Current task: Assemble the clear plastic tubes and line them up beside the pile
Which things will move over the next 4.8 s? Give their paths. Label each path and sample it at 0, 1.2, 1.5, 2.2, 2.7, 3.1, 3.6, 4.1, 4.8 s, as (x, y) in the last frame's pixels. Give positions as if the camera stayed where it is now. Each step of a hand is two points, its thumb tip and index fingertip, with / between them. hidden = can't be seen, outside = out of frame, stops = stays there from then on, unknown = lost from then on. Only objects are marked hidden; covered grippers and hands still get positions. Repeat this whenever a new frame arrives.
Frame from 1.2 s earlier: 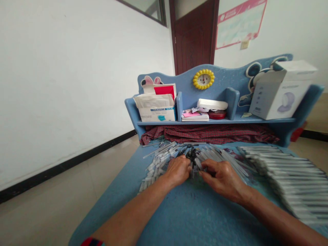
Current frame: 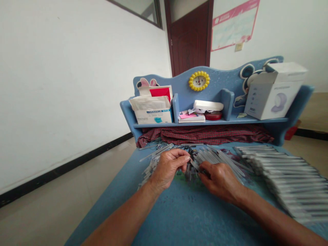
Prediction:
left hand: (191, 158)/(190, 158) (193, 163)/(193, 164) (193, 163)/(193, 164) (191, 163)/(191, 164) (191, 164)/(192, 167) (191, 165)/(192, 167) (190, 164)/(190, 166) (189, 166)/(190, 167) (189, 162)/(189, 165)

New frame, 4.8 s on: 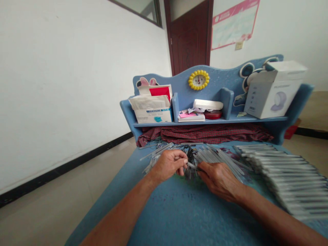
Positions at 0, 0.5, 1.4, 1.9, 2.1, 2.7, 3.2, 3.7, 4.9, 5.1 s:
left hand: (189, 161)/(188, 163) (188, 163)/(188, 163) (188, 162)/(186, 164) (189, 165)/(187, 163) (189, 166)/(187, 163) (190, 161)/(186, 167) (190, 159)/(187, 167) (189, 161)/(187, 165) (189, 164)/(185, 166) (188, 159)/(183, 169)
right hand: (201, 172)/(202, 176) (200, 175)/(200, 179) (199, 173)/(200, 177) (199, 175)/(202, 182) (199, 175)/(202, 183) (199, 175)/(201, 181) stops

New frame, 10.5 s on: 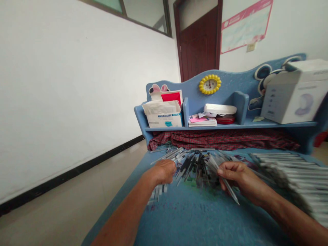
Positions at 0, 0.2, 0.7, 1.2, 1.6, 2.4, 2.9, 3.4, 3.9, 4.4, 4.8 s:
clear plastic pen tube: (224, 181) (227, 177) (224, 163) (222, 163) (225, 164) (225, 165) (220, 163) (215, 168) outside outside hidden
clear pen cap: hidden hidden (205, 173) (204, 176) (208, 173) (211, 170) (210, 168) (211, 170) hidden hidden hidden
left hand: (169, 181)/(169, 180) (170, 175)/(170, 175) (208, 181)/(205, 175) (208, 184)/(205, 181) (208, 181)/(206, 181) (208, 174)/(205, 182) (207, 171)/(204, 179) (212, 172)/(204, 181) (216, 180)/(207, 186) (212, 177)/(205, 182) (199, 166)/(196, 171)
right hand: (216, 170)/(222, 182) (219, 166)/(224, 176) (224, 161)/(223, 160) (222, 162)/(223, 161) (221, 165)/(223, 163) (220, 165)/(220, 166) (218, 160)/(217, 169) (224, 172)/(219, 172) outside outside unknown

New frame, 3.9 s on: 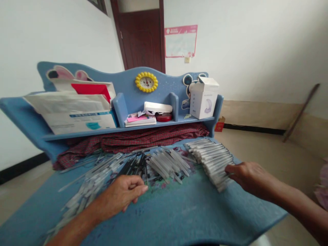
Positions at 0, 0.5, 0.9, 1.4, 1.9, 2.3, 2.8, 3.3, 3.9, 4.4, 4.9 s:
clear plastic pen tube: (225, 178) (231, 185) hidden hidden hidden hidden hidden hidden hidden hidden hidden
clear plastic pen tube: hidden hidden hidden hidden (156, 174) (148, 173) (146, 171) (136, 187) (142, 200) (168, 147) (163, 154)
left hand: (150, 187)/(141, 197) (146, 185)/(140, 193) (132, 179)/(129, 185) (104, 173)/(102, 180) (118, 185)/(116, 189) (113, 187)/(115, 187) (110, 189)/(113, 191) (112, 192)/(115, 189) (112, 189)/(116, 190) (128, 196)/(129, 195) (134, 197)/(134, 195)
right hand: (233, 174)/(233, 179) (239, 185)/(234, 188) unknown

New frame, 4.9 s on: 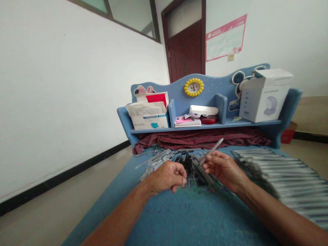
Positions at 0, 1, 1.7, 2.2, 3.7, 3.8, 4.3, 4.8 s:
clear plastic pen tube: (212, 151) (206, 179) (205, 178) (200, 174) (196, 172) (196, 171) (195, 171) (191, 172)
thin pen refill: (183, 183) (191, 172) (167, 179) hidden hidden hidden hidden hidden
left hand: (186, 184)/(186, 182) (189, 181)/(190, 179) (178, 157)/(182, 166) (155, 173)/(156, 176) (179, 175)/(180, 177) (179, 174)/(179, 176) (182, 164)/(183, 163) (184, 162)/(182, 160)
right hand: (206, 157)/(208, 158) (201, 168)/(200, 166) (201, 169)/(200, 171) (202, 175)/(201, 174) (201, 175)/(202, 178) (201, 175)/(201, 177) (200, 176)/(202, 180) (198, 183)/(201, 190)

